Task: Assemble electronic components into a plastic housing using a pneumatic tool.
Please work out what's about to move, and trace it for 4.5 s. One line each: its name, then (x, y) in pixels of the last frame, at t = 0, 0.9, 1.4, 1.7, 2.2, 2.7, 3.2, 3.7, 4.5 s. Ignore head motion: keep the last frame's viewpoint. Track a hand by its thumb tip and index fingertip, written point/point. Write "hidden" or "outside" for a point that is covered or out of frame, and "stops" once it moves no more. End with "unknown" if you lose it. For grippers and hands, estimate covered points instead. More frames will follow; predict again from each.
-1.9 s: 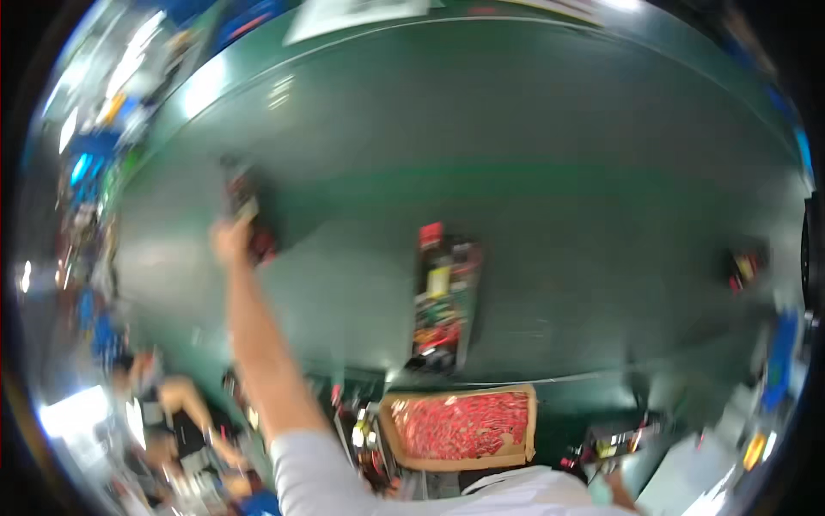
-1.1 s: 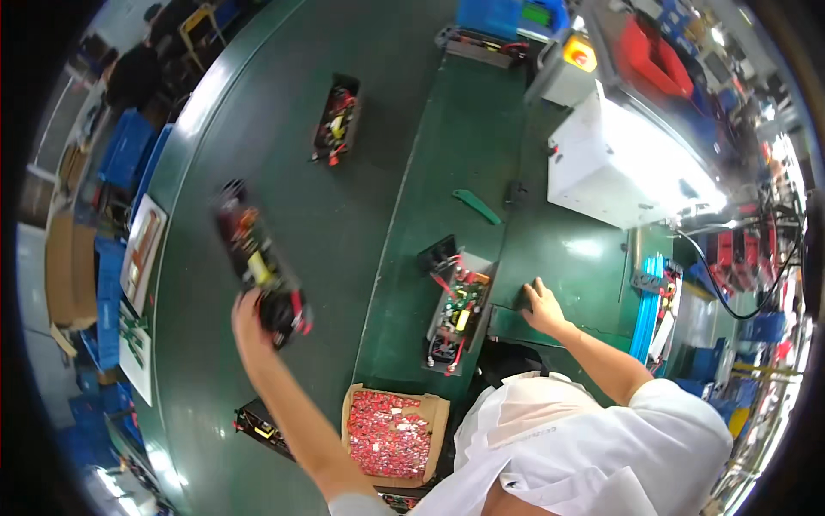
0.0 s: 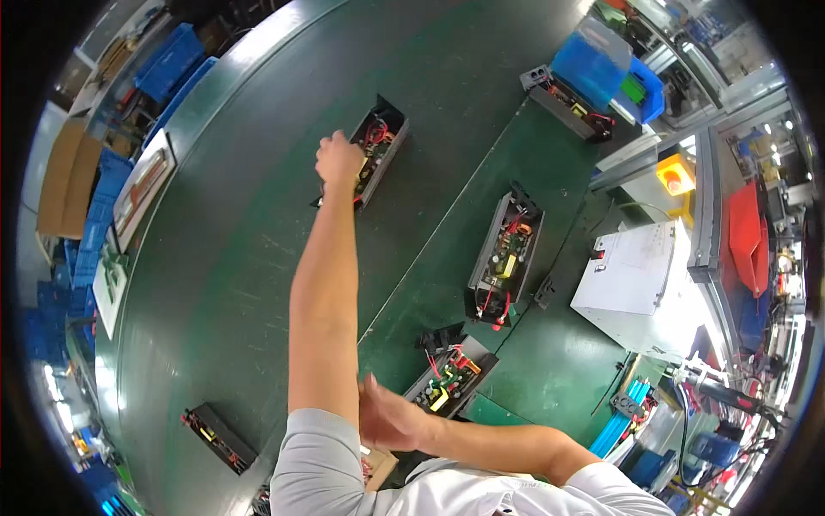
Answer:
open black inverter housing with circuit board and end panels: (369, 152) (495, 366) (560, 402) (561, 411) (557, 422) (552, 425) (564, 409) (560, 408) (554, 419)
left hand: (353, 146)/(343, 140) (484, 391)/(473, 382) (542, 456)/(535, 412) (559, 426)/(554, 395) (568, 435)/(575, 401) (564, 437)/(576, 404) (577, 440)/(569, 426) (571, 425)/(569, 404) (560, 430)/(570, 405)
right hand: (368, 372)/(324, 384) (530, 386)/(538, 351) (562, 421)/(556, 409) (554, 438)/(542, 431) (576, 456)/(596, 437) (565, 456)/(572, 449) (589, 429)/(591, 406) (573, 441)/(585, 420) (561, 451)/(577, 438)

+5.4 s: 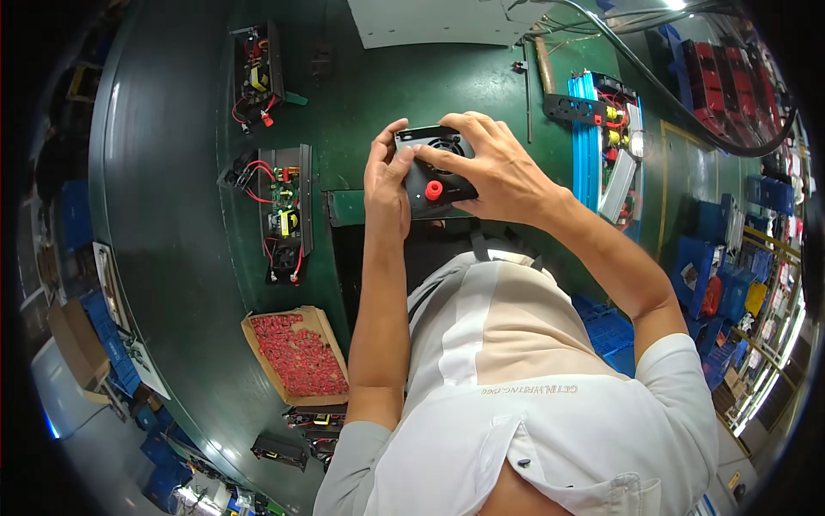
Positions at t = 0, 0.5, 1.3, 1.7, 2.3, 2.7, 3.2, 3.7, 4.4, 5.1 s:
open black inverter housing with circuit board and end panels: (437, 172) (436, 166) (450, 155) (449, 151) (444, 153) (447, 147) (446, 148) (446, 119) (449, 154) (448, 146)
left hand: (406, 150)/(405, 123) (412, 148)/(403, 114) (421, 138)/(414, 121) (419, 124)/(418, 109) (421, 127)/(415, 113) (423, 128)/(417, 106) (424, 123)/(421, 108) (385, 70)/(407, 69) (433, 124)/(425, 110) (430, 114)/(427, 113)
right hand: (458, 196)/(421, 153) (461, 192)/(424, 148) (472, 185)/(435, 133) (473, 180)/(435, 131) (468, 181)/(435, 131) (469, 177)/(435, 122) (470, 171)/(443, 122) (436, 100)/(436, 78) (473, 180)/(444, 124) (476, 179)/(444, 114)

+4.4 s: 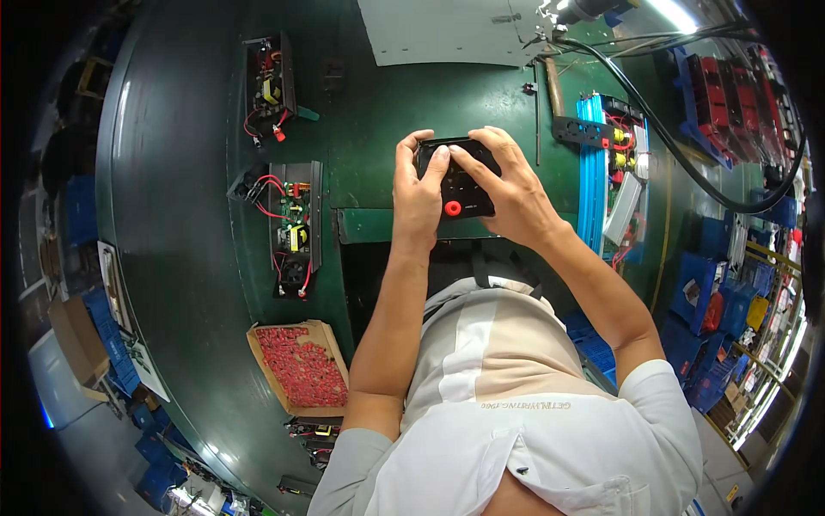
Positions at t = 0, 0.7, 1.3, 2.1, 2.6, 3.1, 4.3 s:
right hand: (480, 204)/(455, 150) (483, 203)/(454, 139) (476, 200)/(454, 145) (465, 210)/(483, 120) (469, 157)/(477, 121) (468, 156)/(472, 128) (478, 157)/(477, 130)

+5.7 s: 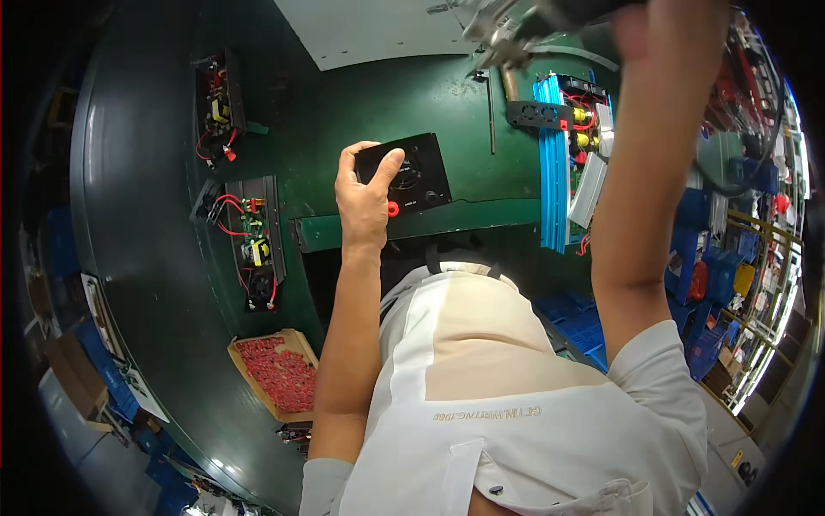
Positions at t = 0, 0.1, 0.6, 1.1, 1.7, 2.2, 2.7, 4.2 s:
pneumatic screwdriver with hose: hidden (513, 34) (516, 65) (509, 62) (485, 69) (500, 74) outside (333, 92)
left hand: (396, 153)/(380, 150) (392, 152)/(375, 148) (396, 150)/(379, 147) (396, 151)/(378, 148) (397, 153)/(380, 149) (399, 153)/(384, 150) (402, 153)/(386, 149) (405, 152)/(331, 144)

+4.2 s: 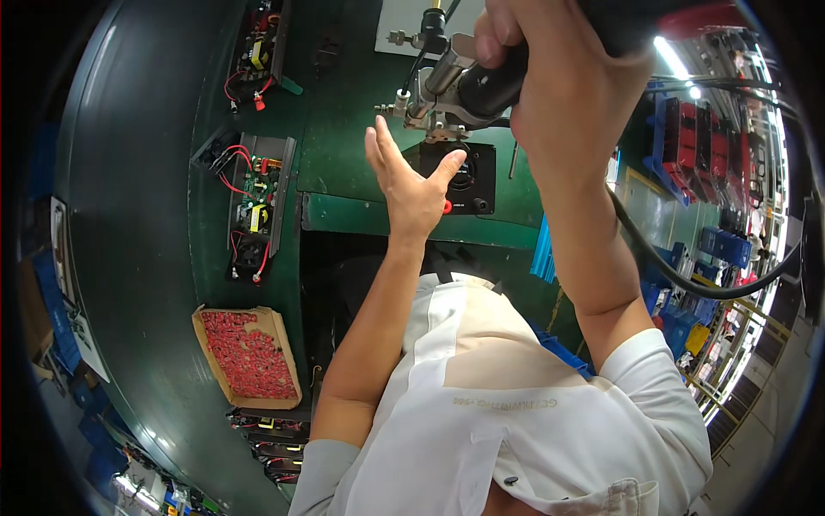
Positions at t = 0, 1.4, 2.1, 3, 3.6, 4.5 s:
open black inverter housing with circuit board and end panels: (455, 178) (457, 174) (457, 174) (442, 191) (467, 208) (479, 198)
pneumatic screwdriver with hose: (503, 80) (645, 89) (645, 89) (645, 89) (645, 89) hidden
left hand: (458, 154)/(382, 122) (131, 10)/outside (278, 83)/(265, 54) (401, 179)/(405, 184) (427, 259)/(410, 235) (452, 229)/(401, 152)
right hand: outside (342, 250)/(329, 162) (372, 346)/(349, 335) (480, 231)/(480, 186) (460, 237)/(470, 175) (442, 147)/(460, 152)

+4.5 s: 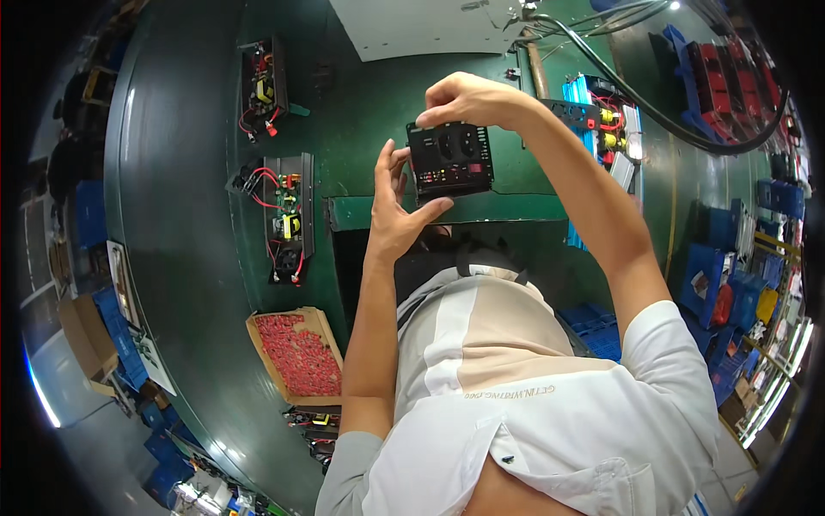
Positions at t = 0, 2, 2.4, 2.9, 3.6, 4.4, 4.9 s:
left hand: (451, 202)/(392, 142) (439, 204)/(417, 147) (439, 201)/(416, 146) (436, 200)/(412, 144) (438, 199)/(409, 142) (434, 203)/(414, 143) (431, 203)/(413, 143)
right hand: (421, 127)/(443, 127) (423, 124)/(420, 128) (420, 123)/(418, 128) (422, 119)/(418, 127) (426, 127)/(426, 124) (424, 127)/(424, 133) (422, 121)/(415, 123)

